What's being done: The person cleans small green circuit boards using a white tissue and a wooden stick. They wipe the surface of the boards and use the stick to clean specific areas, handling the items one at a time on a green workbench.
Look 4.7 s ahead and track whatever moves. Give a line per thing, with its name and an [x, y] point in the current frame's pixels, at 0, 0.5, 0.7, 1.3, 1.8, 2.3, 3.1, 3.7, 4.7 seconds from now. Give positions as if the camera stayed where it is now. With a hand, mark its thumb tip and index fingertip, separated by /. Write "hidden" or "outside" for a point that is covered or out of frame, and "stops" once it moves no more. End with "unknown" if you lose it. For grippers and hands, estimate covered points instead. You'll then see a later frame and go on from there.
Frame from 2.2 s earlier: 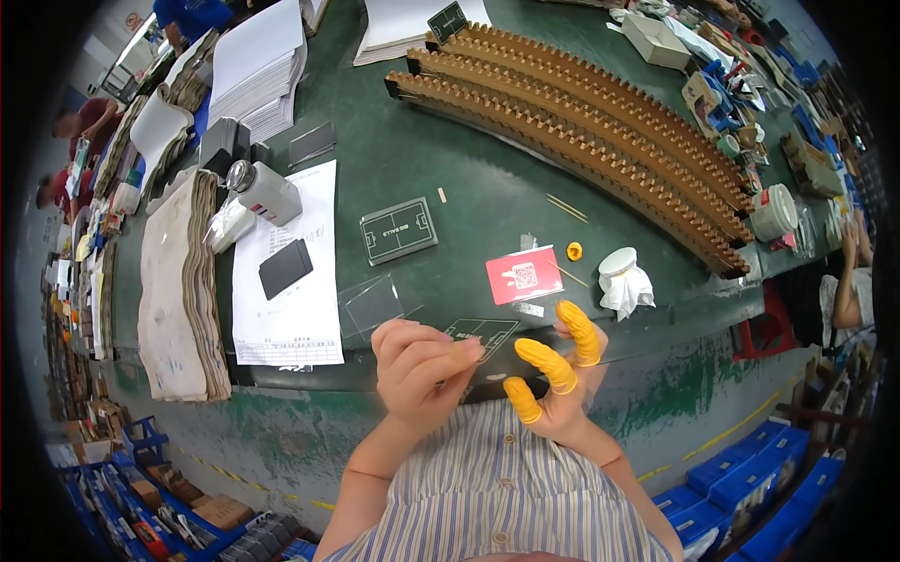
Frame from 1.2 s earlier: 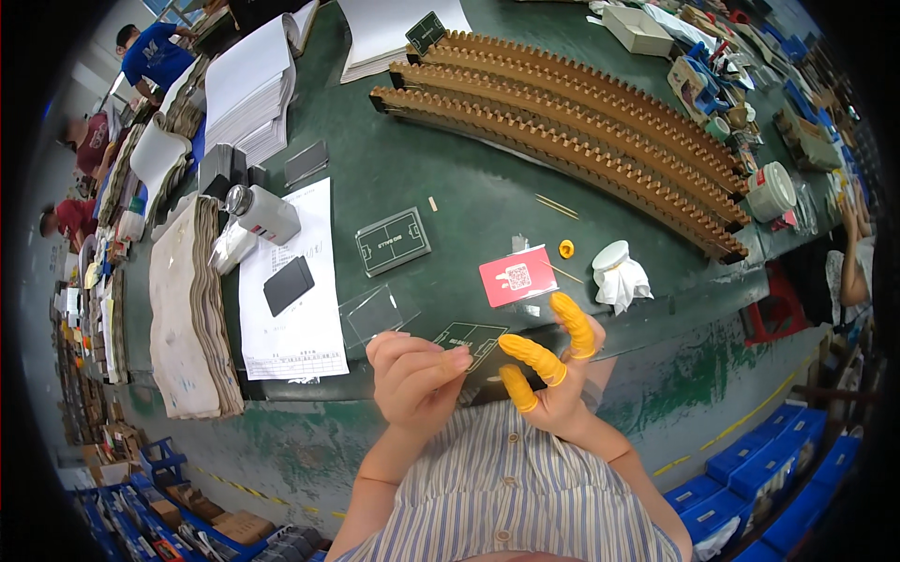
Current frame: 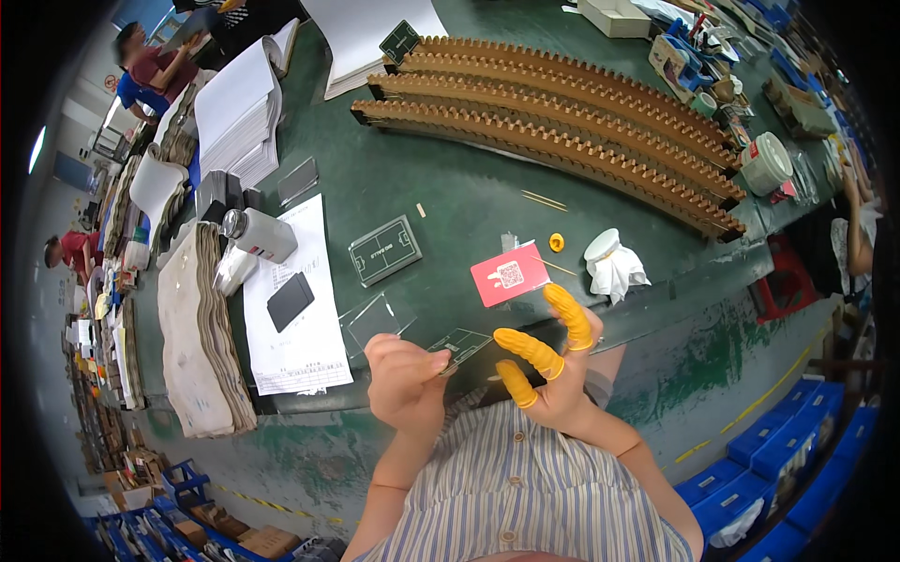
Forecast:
left hand: [454, 359]/[443, 364] [450, 357]/[439, 362] [449, 355]/[436, 361] [440, 350]/[426, 358] [442, 353]/[427, 361] [449, 358]/[448, 372] [451, 358]/[451, 363] [454, 349]/[445, 353] [461, 356]/[464, 354]
right hand: [501, 366]/[499, 334] [501, 366]/[496, 334] [499, 368]/[494, 336] [496, 373]/[488, 340] [497, 374]/[492, 340] [502, 370]/[491, 346] [489, 377]/[481, 348] [486, 377]/[497, 330] [485, 384]/[471, 362]

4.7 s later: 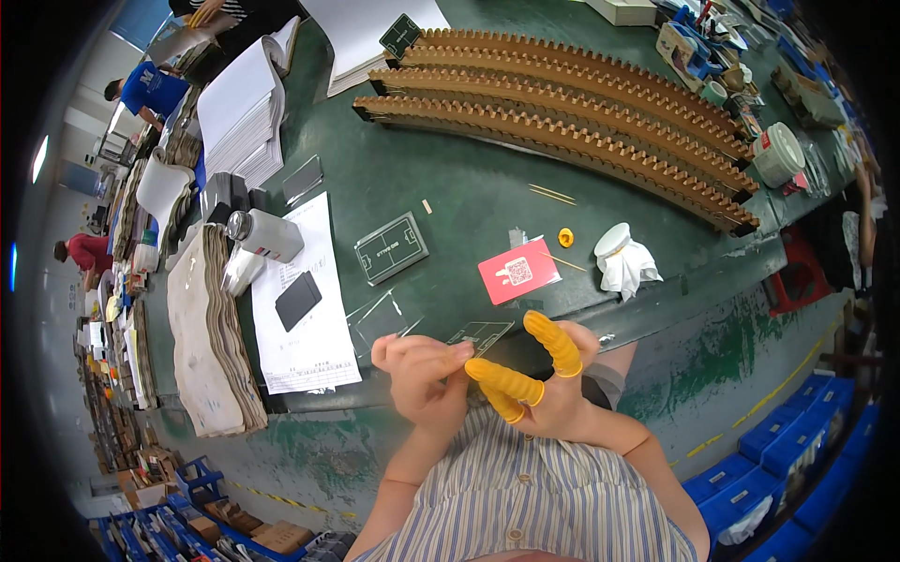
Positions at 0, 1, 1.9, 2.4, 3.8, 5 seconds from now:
green card with football pitch print: [472, 343] [464, 345] [449, 327] [454, 333] [461, 349] [458, 352]
white tissue wad with round pad: [624, 261] [624, 261] [587, 369] [524, 379] [549, 347] [566, 344]
left hand: [469, 355]/[471, 354] [455, 348]/[444, 361] [458, 381]/[469, 372] [454, 410]/[456, 377] [465, 399]/[437, 406] [466, 398]/[444, 417]
right hand: [493, 383]/[478, 362] [515, 374]/[560, 309] [563, 377]/[607, 302] [504, 383]/[522, 319] [529, 348]/[544, 277] [554, 346]/[545, 271]

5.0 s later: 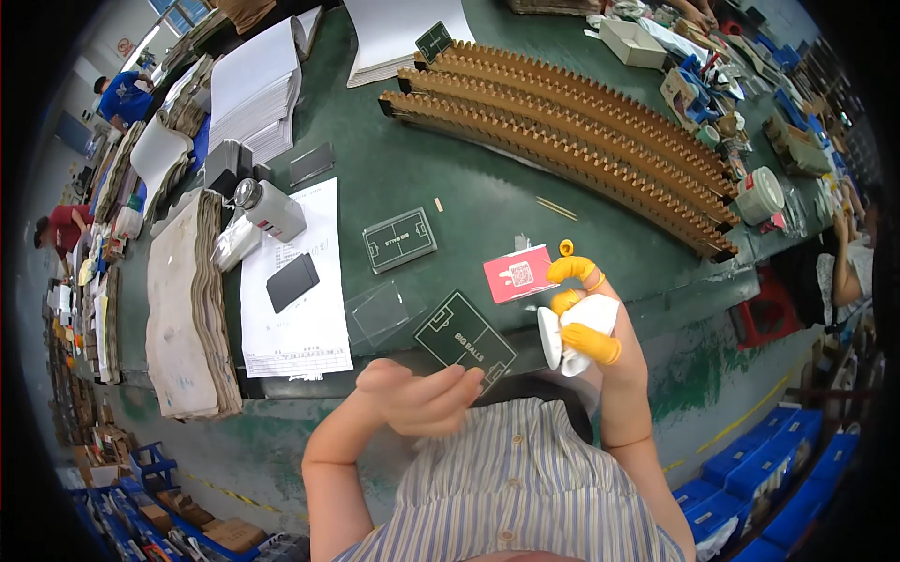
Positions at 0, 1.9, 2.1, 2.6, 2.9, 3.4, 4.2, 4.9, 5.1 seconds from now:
green card with football pitch print: [464, 341] [446, 337] [453, 346] [419, 341] [413, 344] [455, 332] [495, 338] [482, 357] [482, 357]
white tissue wad with round pad: [575, 334] [553, 358] [543, 354] [551, 348] [576, 313] [622, 270] [630, 263] stops
left hand: [468, 387]/[447, 405] [447, 387]/[435, 404] [456, 394]/[440, 409] [419, 388]/[424, 403] [429, 400]/[415, 399] [448, 339]/[431, 345] [473, 341]/[450, 342] [442, 342]/[433, 344] [441, 344]/[432, 344]
right hand: [563, 336]/[555, 272] [554, 371]/[552, 336] [547, 367]/[542, 337] [553, 356]/[547, 326] [579, 317]/[595, 266] [625, 283]/[643, 232] [520, 380]/[594, 274] [483, 382]/[523, 296] [483, 378]/[517, 297]

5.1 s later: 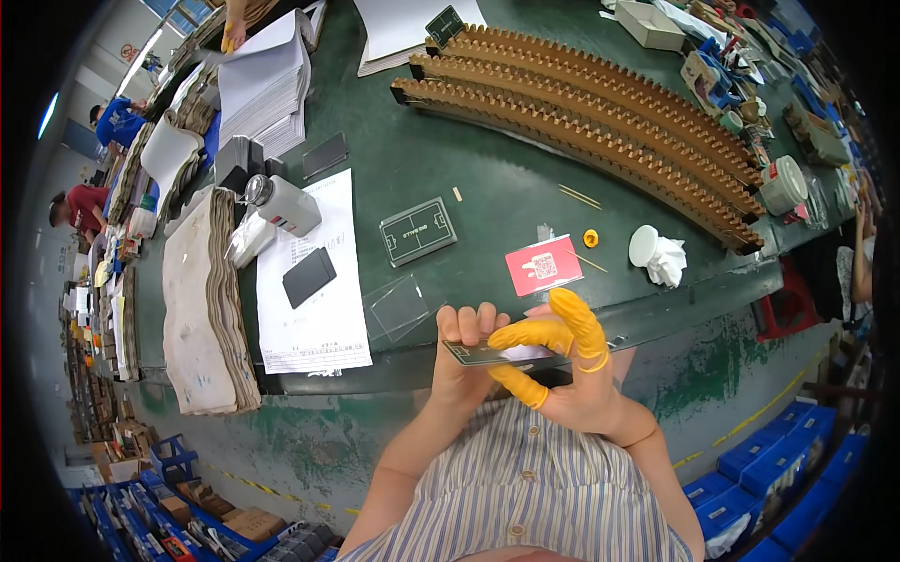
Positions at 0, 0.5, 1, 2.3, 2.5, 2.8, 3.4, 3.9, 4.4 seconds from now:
green card with football pitch print: [503, 354] [504, 349] [524, 320] [510, 330] [511, 332] [505, 333] [505, 337] [504, 334] [508, 328]
left hand: [462, 341]/[453, 340] [465, 348]/[456, 339] [521, 344]/[504, 316] [488, 334]/[477, 336] [489, 334]/[471, 334] [484, 337]/[464, 336] [491, 348]/[478, 341] stops
right hand: [504, 376]/[541, 293] [502, 368]/[519, 301] [526, 328]/[587, 242] [563, 349]/[633, 261] [559, 332]/[607, 271] [590, 273]/[600, 240] [550, 283]/[549, 266] [546, 287]/[543, 266] [603, 297]/[584, 261]

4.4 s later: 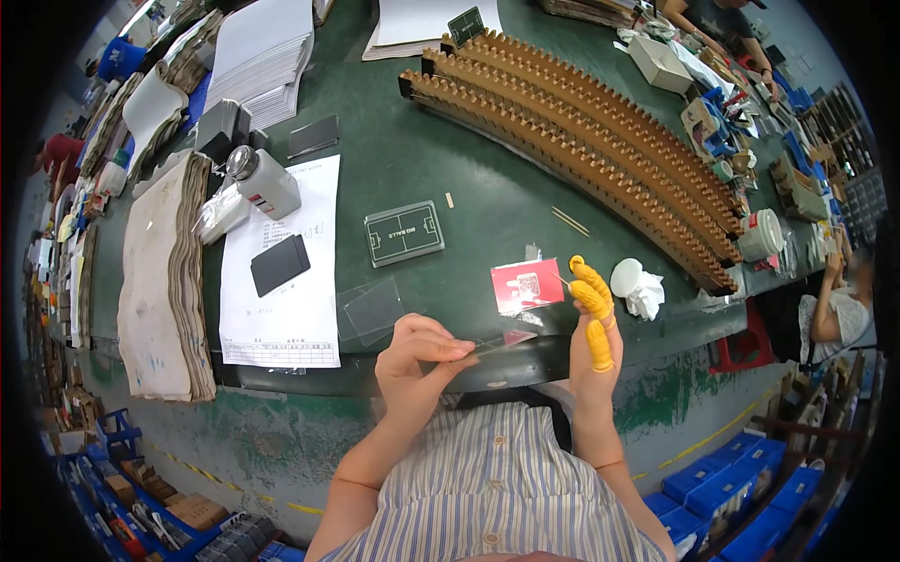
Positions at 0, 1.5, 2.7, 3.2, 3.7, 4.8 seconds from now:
right hand: [587, 324]/[572, 287] [497, 398]/[495, 375] [499, 392]/[498, 371] [493, 396]/[491, 373] [496, 394]/[497, 371] [497, 392]/[497, 370]

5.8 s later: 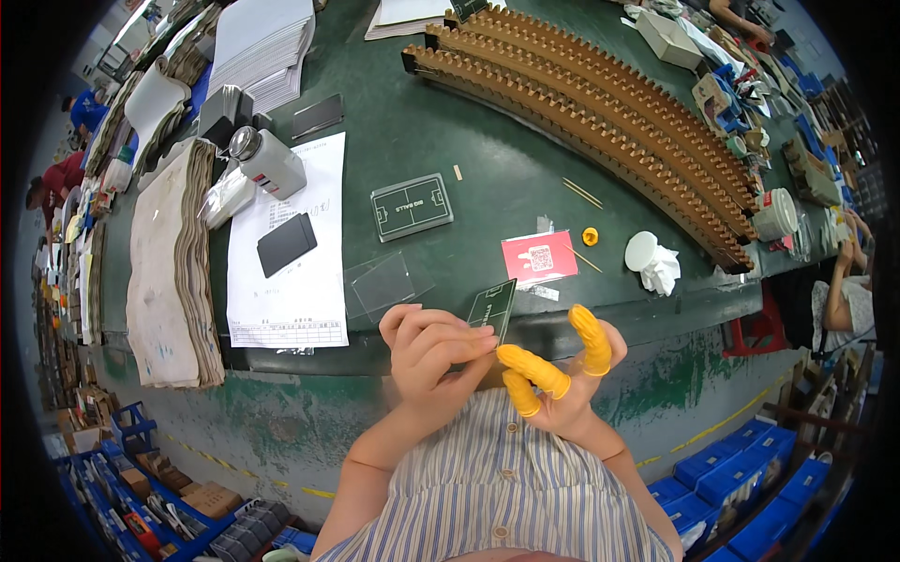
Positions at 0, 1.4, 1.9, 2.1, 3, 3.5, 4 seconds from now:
green card with football pitch print: [488, 318] [475, 340] [483, 335] stops
left hand: [488, 344]/[485, 349] [485, 345]/[482, 349] [481, 339]/[458, 307] [477, 342]/[445, 302] [485, 352]/[472, 326] unknown
right hand: [510, 369]/[505, 353] [541, 325]/[548, 295] [530, 292]/[547, 260] [528, 294]/[542, 261] [511, 377]/[529, 343] [510, 376]/[518, 349] [508, 381]/[513, 353]

